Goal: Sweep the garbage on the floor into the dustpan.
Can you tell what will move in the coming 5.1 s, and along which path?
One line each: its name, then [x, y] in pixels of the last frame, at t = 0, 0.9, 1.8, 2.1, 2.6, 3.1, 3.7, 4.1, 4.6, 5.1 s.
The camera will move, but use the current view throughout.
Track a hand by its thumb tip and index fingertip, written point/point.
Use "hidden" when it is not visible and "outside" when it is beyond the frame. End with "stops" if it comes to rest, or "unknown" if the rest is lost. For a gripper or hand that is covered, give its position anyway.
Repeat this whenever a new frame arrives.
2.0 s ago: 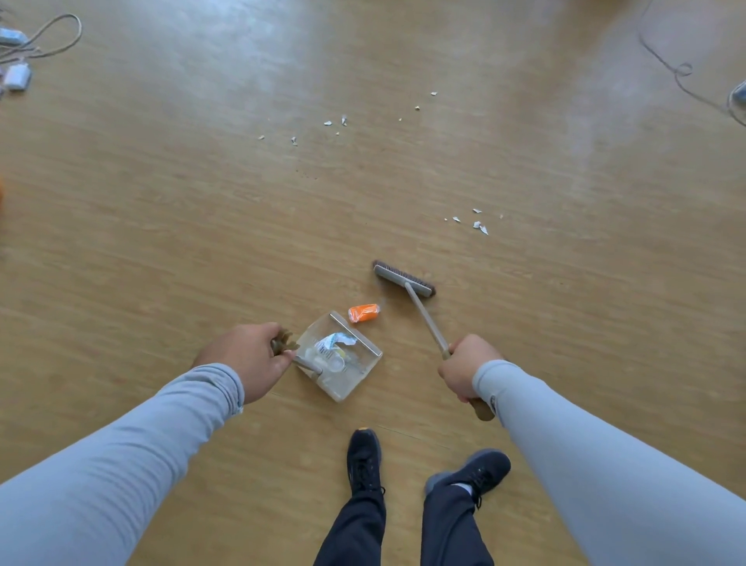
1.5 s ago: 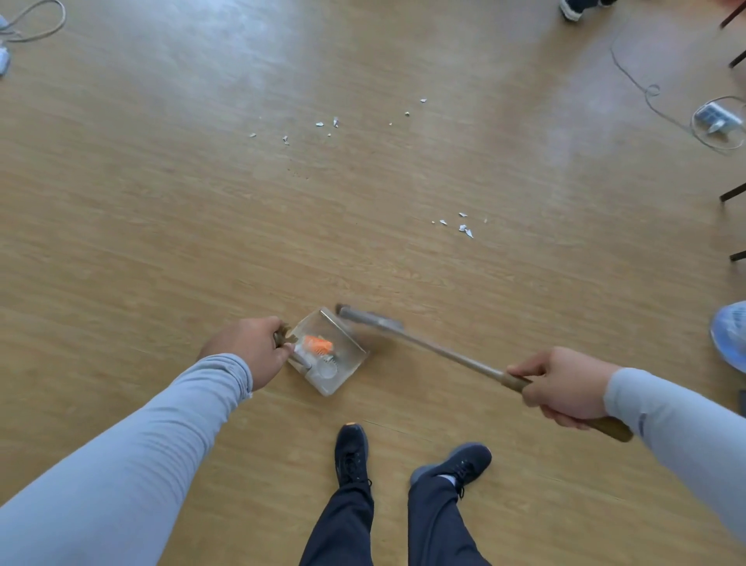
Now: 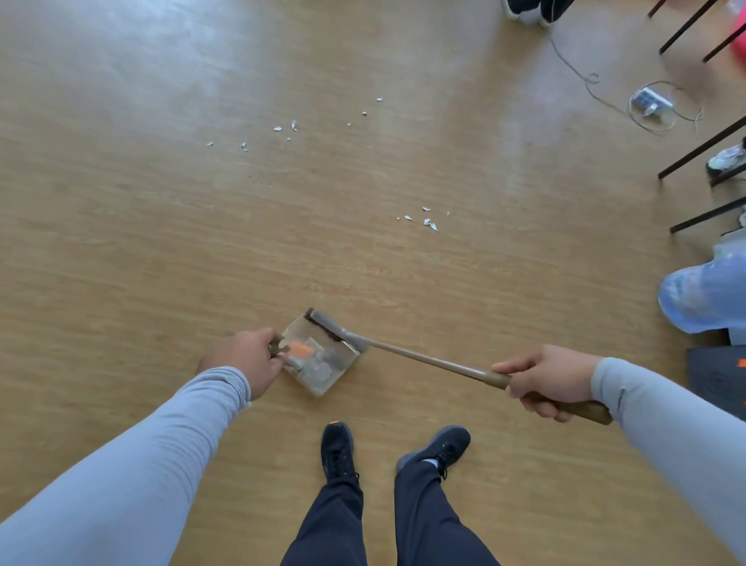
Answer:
clear long-handled dustpan: [318, 354] [469, 209] [450, 109] [438, 110] [434, 120] stops
broom with metal handle: [425, 359] [589, 232] [576, 140] [546, 137] [513, 150] [525, 123] [511, 119] [487, 132] [510, 123] [505, 122]
orange wrapper: [301, 350] [446, 210] [437, 110] [426, 112] [425, 120] [422, 114] stops
cluster of white paper scraps: [427, 222] [427, 222] [427, 222] [427, 222] [461, 112] [451, 101] hidden hidden hidden hidden
left hand: [283, 349]/[278, 342] [421, 187]/[412, 183] [419, 79]/[411, 82] [412, 84]/[405, 87] [413, 105]/[407, 108] stops
right hand: [515, 392]/[495, 373] [623, 272]/[611, 264] [608, 166]/[595, 168] [571, 158]/[560, 168] [556, 167]/[539, 175] [559, 140]/[549, 146] [566, 129]/[548, 135] [530, 145]/[515, 152] [541, 141]/[530, 146] [558, 132]/[540, 141]

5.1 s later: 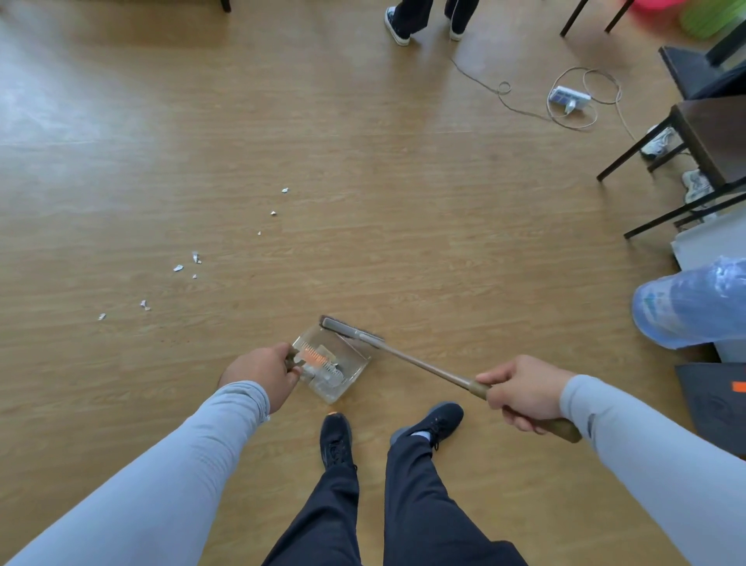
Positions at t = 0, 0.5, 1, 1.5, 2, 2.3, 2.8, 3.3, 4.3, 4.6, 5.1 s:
clear long-handled dustpan: [330, 362] [328, 366] [325, 372] [329, 368] [324, 363] [321, 366] [314, 361] stops
broom with metal handle: [424, 365] [420, 385] [446, 384] [400, 361] [418, 358] [402, 371] [426, 345] [427, 328] [420, 337] [417, 337] [441, 340]
orange wrapper: [314, 357] [313, 362] [309, 368] [311, 365] [309, 359] [306, 359] [299, 361] hidden hidden hidden hidden
right hand: [496, 401]/[476, 377] [492, 412]/[476, 395] [517, 413]/[498, 394] [430, 414]/[421, 399] [465, 396]/[454, 373] [471, 395]/[456, 380] [507, 372]/[493, 361] [498, 363]/[484, 347] [496, 383]/[485, 373] [497, 392]/[491, 392] [532, 388]/[543, 408]

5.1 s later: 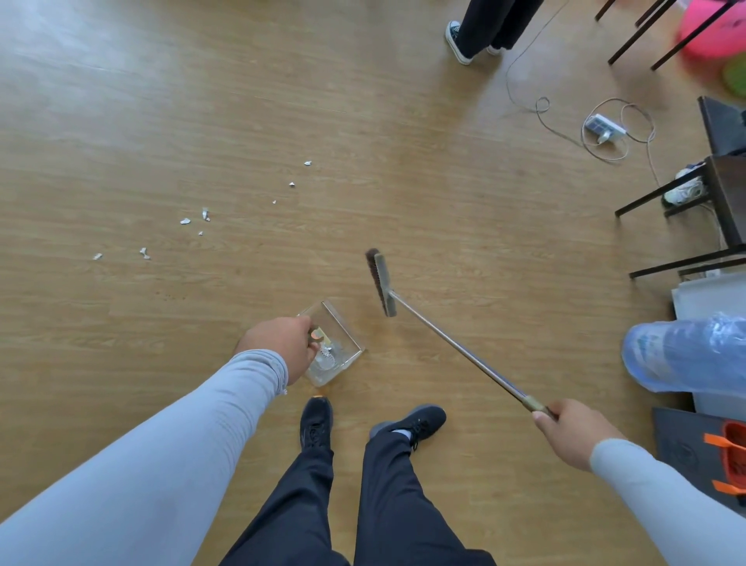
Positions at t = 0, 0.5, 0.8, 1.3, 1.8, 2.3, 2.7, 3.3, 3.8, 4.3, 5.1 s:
clear long-handled dustpan: [330, 344] [334, 346] [339, 342] [340, 341] [335, 343] [343, 336] [337, 338] [343, 343] [395, 312] [453, 255] [410, 121]
broom with metal handle: [459, 348] [459, 353] [429, 370] [465, 346] [446, 371] [450, 288] [450, 373] [439, 369] [561, 331] [628, 311] [522, 138]
orange wrapper: hidden [316, 345] [323, 338] [324, 335] [321, 337] [328, 331] [323, 332] [328, 336] [379, 307] [437, 253] [397, 124]
left hand: [313, 337]/[308, 327] [316, 339]/[309, 330] [314, 341]/[310, 330] [317, 335]/[311, 325] [317, 337]/[311, 329] [318, 339]/[309, 329] [317, 335]/[311, 326] [319, 347]/[316, 337] [322, 301]/[314, 290] [393, 220]/[388, 212] [353, 117]/[346, 115]
right hand: [546, 413]/[553, 434] [548, 412]/[543, 426] [494, 444]/[477, 410] [534, 433]/[523, 410] [533, 441]/[520, 422] [472, 340]/[463, 329] [542, 428]/[528, 408] [508, 425]/[500, 403] [601, 456]/[592, 458] [672, 407]/[691, 420] [581, 181]/[570, 186]

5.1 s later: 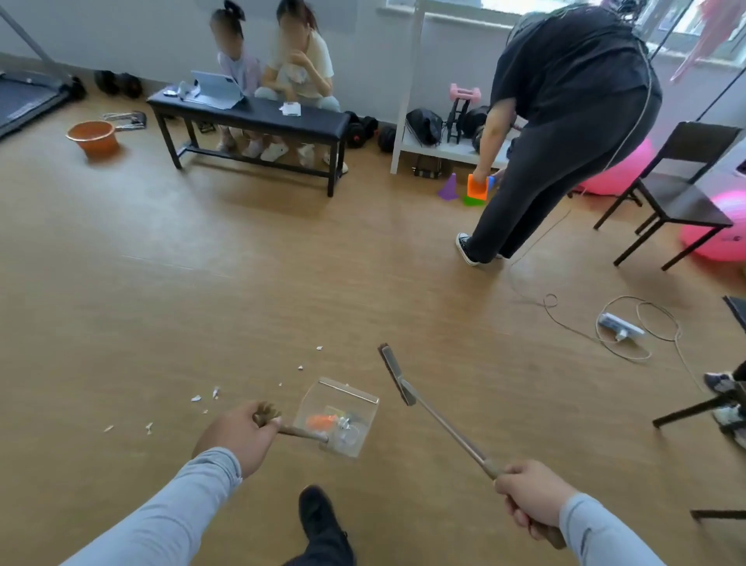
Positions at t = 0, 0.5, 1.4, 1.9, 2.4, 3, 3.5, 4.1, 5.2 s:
clear long-handled dustpan: [335, 418] [353, 346] [351, 355] [363, 351] [371, 344] [375, 349] [413, 352] [489, 336] [484, 319]
broom with metal handle: [450, 431] [470, 363] [433, 350] [413, 352] [423, 340] [460, 349] [549, 419] [626, 414] [553, 351]
orange wrapper: [322, 421] [341, 346] [342, 356] [355, 349] [360, 344] [366, 348] [405, 349] [485, 329] [479, 313]
left hand: [279, 419]/[275, 415] [303, 358]/[296, 354] [341, 365]/[336, 366] [354, 349]/[347, 352] [356, 343]/[348, 345] [356, 342]/[349, 343] [379, 348]/[372, 345] [468, 329]/[461, 328] [473, 312]/[465, 312]
right hand: [507, 495]/[498, 496] [511, 410]/[502, 411] [472, 381]/[468, 375] [457, 376]/[445, 379] [464, 362]/[453, 366] [498, 377]/[492, 370] [573, 466]/[566, 461] [630, 433]/[623, 431] [581, 379]/[574, 375]

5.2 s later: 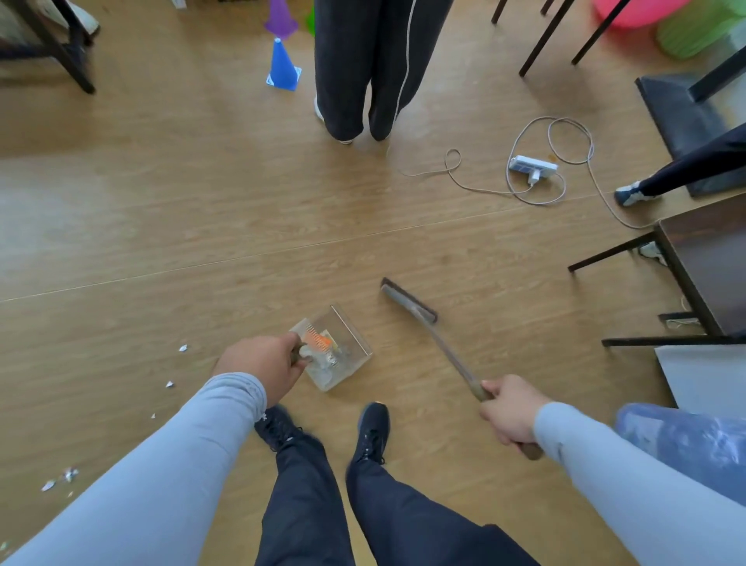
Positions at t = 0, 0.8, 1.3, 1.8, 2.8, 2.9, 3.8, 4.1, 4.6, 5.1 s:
clear long-handled dustpan: [330, 349] [404, 319] [421, 287] [374, 300] [210, 290] [200, 288] [204, 175] [202, 175] [188, 217] [163, 244]
broom with metal handle: [446, 349] [631, 378] [542, 305] [463, 333] [347, 291] [355, 272] [297, 182] [298, 155] [341, 163] [272, 227]
orange wrapper: [318, 341] [396, 313] [417, 275] [367, 282] [201, 286] [183, 287] [191, 174] [187, 173] [174, 209] [148, 234]
left hand: [305, 353]/[297, 346] [327, 333]/[331, 322] [384, 280]/[377, 279] [363, 289]/[358, 290] [189, 289]/[194, 290] [173, 300]/[178, 299] [163, 178]/[160, 181] [166, 183]/[163, 188] [134, 230]/[131, 232] [122, 258]/[121, 259]
right hand: [488, 407]/[479, 377] [635, 425]/[627, 420] [544, 348]/[531, 346] [550, 399]/[535, 370] [414, 341]/[410, 314] [420, 326]/[419, 303] [336, 207]/[331, 204] [369, 163]/[365, 162] [371, 195]/[365, 187] [344, 223]/[342, 224]

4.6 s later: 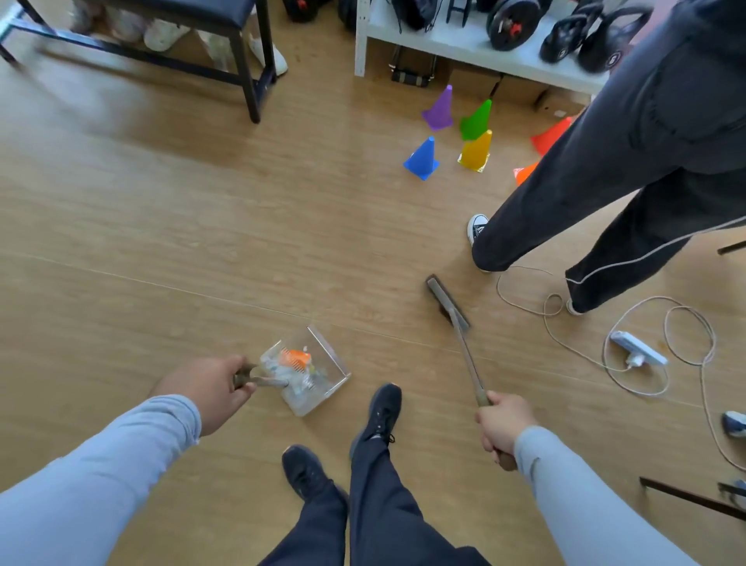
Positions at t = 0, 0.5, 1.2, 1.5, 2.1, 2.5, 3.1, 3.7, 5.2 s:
clear long-handled dustpan: [304, 371] [271, 392] [259, 393] [238, 404] [227, 281] [262, 215] [262, 182] [250, 129] [156, 219]
broom with metal handle: [469, 359] [382, 429] [394, 351] [336, 420] [406, 248] [380, 226] [358, 182] [355, 63] hidden
orange wrapper: [295, 358] [262, 377] [246, 386] [221, 394] [206, 281] [248, 217] [245, 184] [237, 130] [136, 222]
left hand: [254, 376]/[249, 368] [230, 400]/[228, 392] [215, 407]/[210, 397] [207, 416]/[206, 408] [166, 330]/[165, 322] [203, 325]/[198, 317] [209, 238]/[208, 233] [234, 130]/[225, 140] [131, 237]/[132, 240]
right hand: [491, 424]/[483, 393] [466, 496]/[455, 466] [424, 411]/[414, 404] [421, 481]/[413, 446] [446, 302]/[450, 283] [418, 260]/[422, 248] [372, 211]/[368, 214] [380, 84]/[377, 84] unknown

